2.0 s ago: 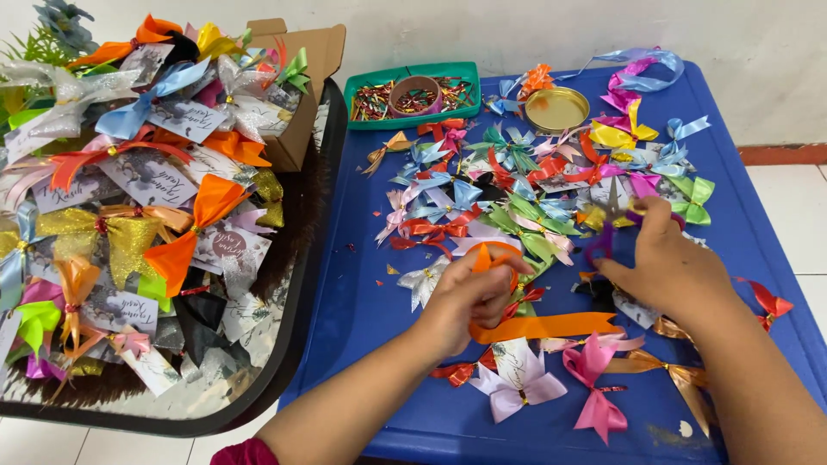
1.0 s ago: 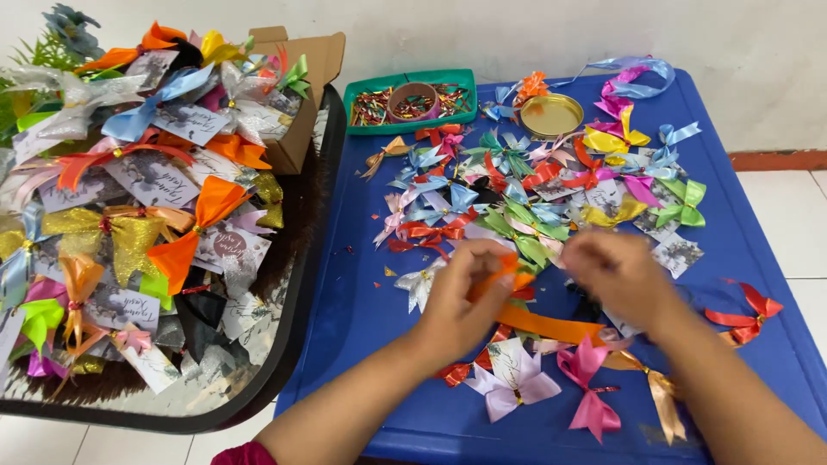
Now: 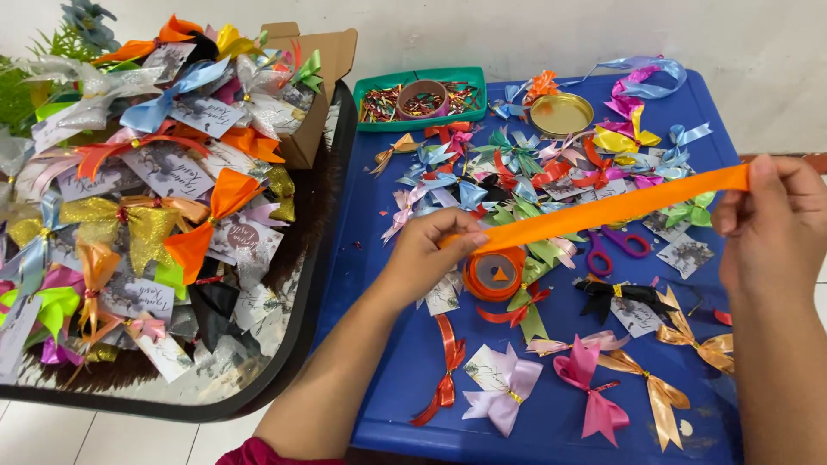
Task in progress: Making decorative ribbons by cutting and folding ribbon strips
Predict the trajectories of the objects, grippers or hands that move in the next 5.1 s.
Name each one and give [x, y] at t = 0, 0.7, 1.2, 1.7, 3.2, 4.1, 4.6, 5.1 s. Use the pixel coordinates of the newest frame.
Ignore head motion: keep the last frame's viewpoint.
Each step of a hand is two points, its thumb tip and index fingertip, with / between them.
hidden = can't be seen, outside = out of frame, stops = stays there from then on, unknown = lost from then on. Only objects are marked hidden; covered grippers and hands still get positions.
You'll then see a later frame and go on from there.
orange ribbon strip: [605, 211] [519, 229] [528, 262] [492, 233] [555, 258] [533, 256] [529, 253] [537, 272]
left hand: [484, 238]/[483, 238] [464, 222]/[454, 228] [491, 265]/[506, 266] [482, 233]/[488, 212] [538, 289]/[525, 256] [532, 273]/[515, 255] [527, 269]/[509, 243] [533, 291]/[515, 268]
right hand: [761, 157]/[745, 170] [624, 265]/[621, 275] [564, 267]/[530, 258] [573, 255]/[544, 242] [571, 248]/[568, 271] [531, 277]/[525, 266] [537, 278]/[535, 264] [602, 232]/[574, 231]

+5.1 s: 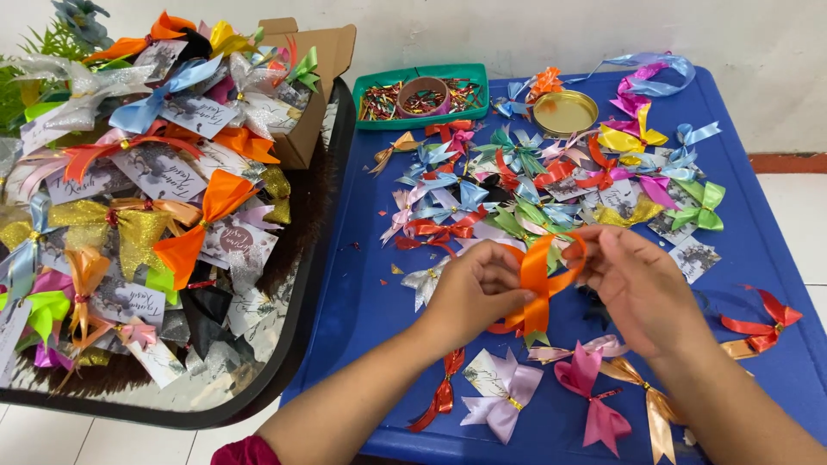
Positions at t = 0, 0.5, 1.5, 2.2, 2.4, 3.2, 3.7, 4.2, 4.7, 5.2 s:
orange ribbon strip: [539, 278] [530, 295] [534, 295] [533, 299] [533, 299] [538, 297] [529, 287] [528, 281] stops
left hand: [534, 298]/[516, 274] [527, 300]/[517, 270] [531, 300]/[528, 273] [529, 302]/[526, 272] [531, 299]/[525, 274] [540, 308]/[541, 280] [527, 285]/[523, 264] [526, 281]/[522, 261] [525, 275]/[519, 255] [524, 275]/[516, 253]
right hand: [606, 237]/[577, 236] [553, 291]/[548, 275] [546, 286]/[546, 278] [538, 299]/[537, 283] [538, 300]/[530, 275] [546, 294]/[543, 293] [551, 284]/[545, 264] [558, 271]/[548, 265] [535, 299]/[537, 262] [533, 297]/[533, 260]

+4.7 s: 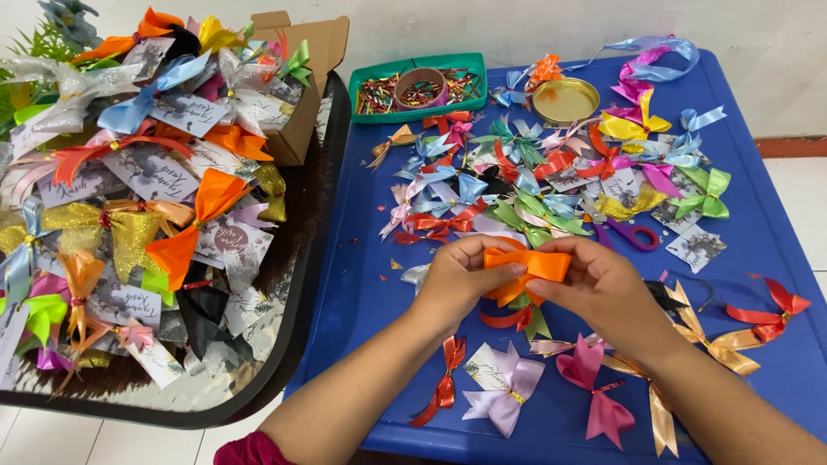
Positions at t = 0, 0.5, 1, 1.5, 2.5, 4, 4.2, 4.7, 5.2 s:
orange ribbon strip: [526, 269] [524, 270] [522, 266] [528, 272] [529, 256] [534, 269] [540, 282] [535, 294] [530, 293]
left hand: [524, 268]/[518, 248] [523, 268]/[514, 246] [521, 262]/[511, 242] [531, 273]/[523, 251] [528, 267]/[518, 247] [531, 281]/[522, 274] [533, 288]/[525, 284] [521, 290]/[528, 276] [517, 289]/[526, 272]
right hand: [534, 292]/[536, 254] [532, 290]/[532, 252] [534, 289]/[534, 252] [540, 276]/[539, 250] [539, 269]/[540, 261] [562, 252]/[566, 213] [588, 240]/[570, 228] [554, 285]/[545, 278] [543, 292]/[539, 277]

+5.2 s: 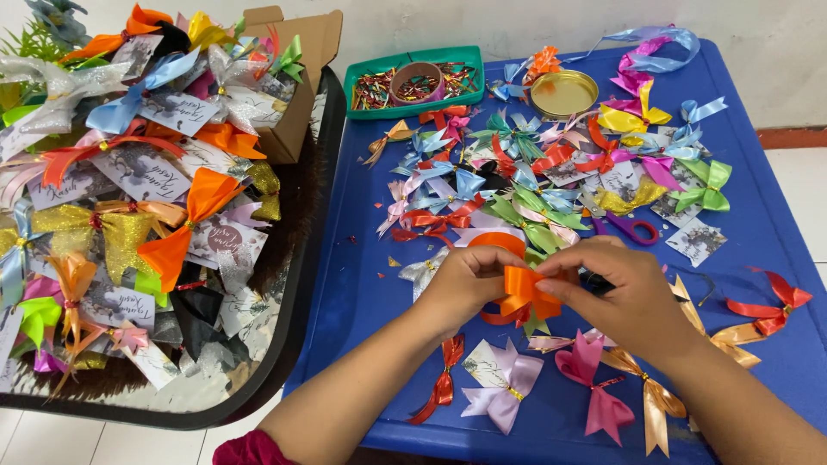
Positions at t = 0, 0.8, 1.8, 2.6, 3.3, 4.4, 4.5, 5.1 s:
orange ribbon strip: [529, 289] [532, 292] [538, 293] [530, 275] [522, 263] [527, 267] [528, 266] [478, 219]
left hand: [515, 285]/[525, 268] [523, 292]/[528, 281] [526, 295]/[537, 263] [521, 270]/[519, 253] [512, 255]/[509, 245] [523, 264]/[517, 248] [524, 262]/[518, 249] [465, 220]/[461, 215]
right hand: [541, 289]/[537, 273] [544, 289]/[536, 275] [552, 289]/[555, 265] [552, 272]/[548, 249] [540, 283]/[535, 237] [541, 275]/[544, 235] [546, 276]/[548, 233] [643, 235]/[640, 195]

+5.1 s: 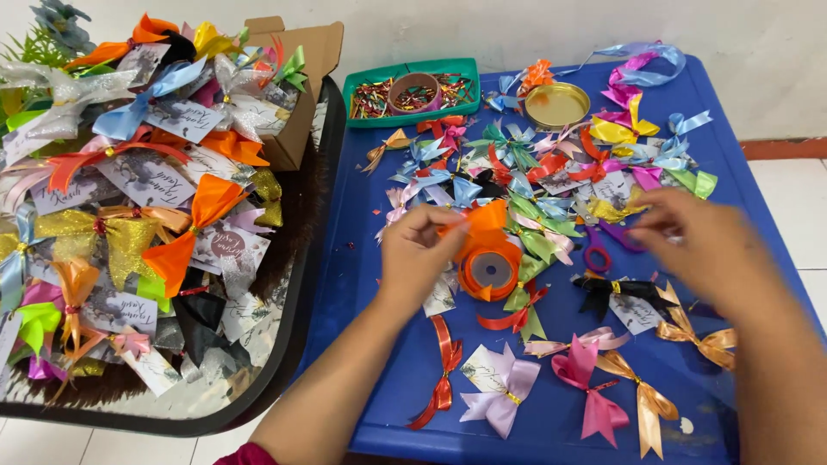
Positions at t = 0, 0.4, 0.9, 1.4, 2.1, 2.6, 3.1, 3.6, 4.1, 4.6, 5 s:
orange ribbon strip: [478, 223] [445, 206] [420, 189] [404, 180] [521, 255] [532, 264] [530, 261] [517, 265] stops
gold twist tie: hidden hidden hidden hidden [552, 249] [537, 263] [523, 277] [512, 265] stops
left hand: [466, 225]/[461, 219] [433, 202]/[426, 200] [402, 189]/[395, 189] [386, 182]/[380, 184] [498, 265]/[506, 270] [513, 278]/[528, 259] [515, 271]/[529, 257] [508, 262]/[512, 249] stops
right hand: [636, 239]/[632, 201] [657, 259]/[641, 251] [682, 288]/[689, 282] [680, 266]/[671, 288] [563, 255]/[560, 251] [554, 275]/[539, 252] [534, 292]/[541, 277] [527, 289]/[519, 278] [527, 286]/[519, 274] [521, 290]/[515, 281] [528, 280]/[523, 269]

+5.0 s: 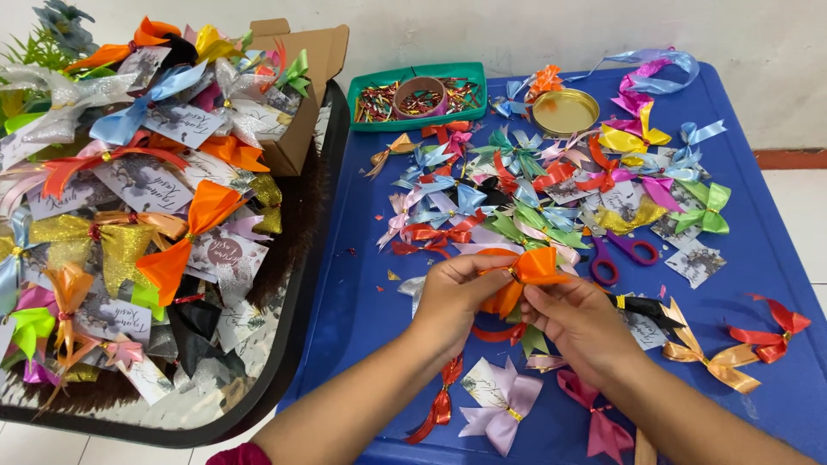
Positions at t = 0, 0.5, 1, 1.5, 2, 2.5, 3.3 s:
orange ribbon strip: [519, 275] [527, 287] [543, 309] [543, 316] [536, 312] [531, 318] [527, 330]
gold twist tie: [513, 273] [516, 284] [528, 304] [531, 310] [528, 306] [527, 311] hidden
left hand: [508, 272]/[514, 260] [519, 285]/[523, 266] [523, 314]/[531, 296] [525, 320]/[535, 303] [524, 303]/[531, 285] [520, 314]/[530, 296] [518, 323]/[533, 317]
right hand: [531, 294]/[526, 282] [531, 294]/[529, 290] [540, 297]/[539, 296] [546, 306]/[542, 303] [544, 317]/[538, 318] [542, 306]/[540, 307] [538, 299]/[530, 302]

